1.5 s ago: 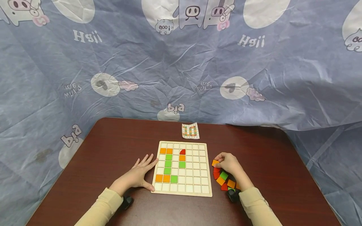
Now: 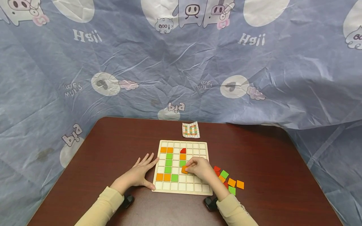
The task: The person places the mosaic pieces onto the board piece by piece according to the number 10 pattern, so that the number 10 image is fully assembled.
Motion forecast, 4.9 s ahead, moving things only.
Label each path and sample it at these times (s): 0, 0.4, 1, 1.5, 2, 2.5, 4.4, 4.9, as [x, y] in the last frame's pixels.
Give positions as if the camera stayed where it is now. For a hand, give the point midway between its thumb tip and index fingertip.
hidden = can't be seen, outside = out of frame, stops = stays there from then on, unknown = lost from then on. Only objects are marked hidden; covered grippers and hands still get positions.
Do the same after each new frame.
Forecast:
red quarter-circle tile: [217, 169] [217, 169] [217, 169] [217, 168] [216, 168] [216, 168] [183, 178] [182, 178]
right hand: [190, 169] [187, 169] [187, 171] [198, 164] [217, 166] [217, 169] [187, 177] [186, 177]

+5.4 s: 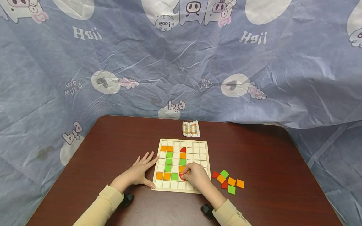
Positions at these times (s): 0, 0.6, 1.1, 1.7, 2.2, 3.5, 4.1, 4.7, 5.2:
green square tile: [225, 173] [225, 173] [224, 173] [224, 174] [225, 173] [196, 173] [190, 176] stops
right hand: [187, 177] [193, 172] [217, 166] [227, 174] [228, 174] [199, 173] [193, 177] [193, 177] [204, 169]

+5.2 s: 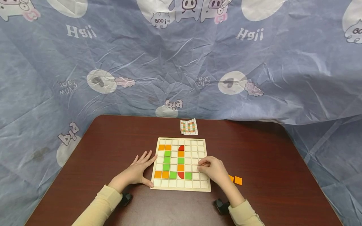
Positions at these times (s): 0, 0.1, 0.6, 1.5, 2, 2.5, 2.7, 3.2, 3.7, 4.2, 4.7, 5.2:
red quarter-circle tile: [214, 172] [214, 172] [214, 172] [214, 172] [213, 172] [207, 168] [202, 169] [196, 175] stops
right hand: [202, 167] [207, 166] [216, 171] [216, 174] [218, 174] [210, 170] [206, 170] [200, 175] [199, 176] [199, 175] [210, 167] [220, 173]

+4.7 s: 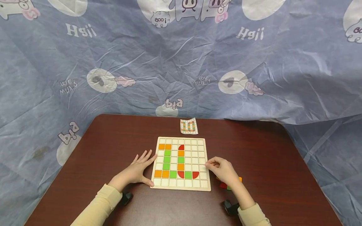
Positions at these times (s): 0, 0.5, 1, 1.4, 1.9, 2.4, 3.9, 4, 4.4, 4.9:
orange square tile: [220, 178] [220, 178] [221, 176] [220, 176] [219, 175] [216, 167] [195, 167] stops
right hand: [210, 166] [220, 172] [221, 177] [221, 177] [220, 176] [215, 169] [198, 166] [198, 166] [199, 165] [219, 162]

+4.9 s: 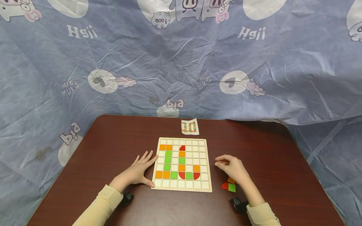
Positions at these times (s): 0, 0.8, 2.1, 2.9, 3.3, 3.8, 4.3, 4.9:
orange square tile: [231, 180] [232, 179] [219, 163] [196, 160] stops
right hand: [220, 163] [230, 180] [220, 165] [199, 159] [199, 160] [200, 160] [217, 160] [236, 173]

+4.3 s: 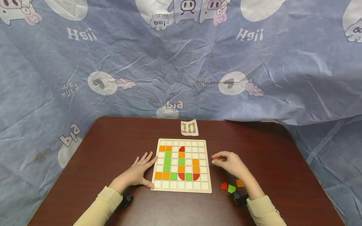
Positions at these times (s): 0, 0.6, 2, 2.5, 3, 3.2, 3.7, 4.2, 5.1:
orange square tile: [240, 183] [240, 183] [241, 182] [224, 164] [205, 154] [201, 154] [195, 155] stops
right hand: [217, 160] [235, 174] [240, 184] [225, 165] [210, 154] [206, 153] [200, 154] [199, 155] [220, 163]

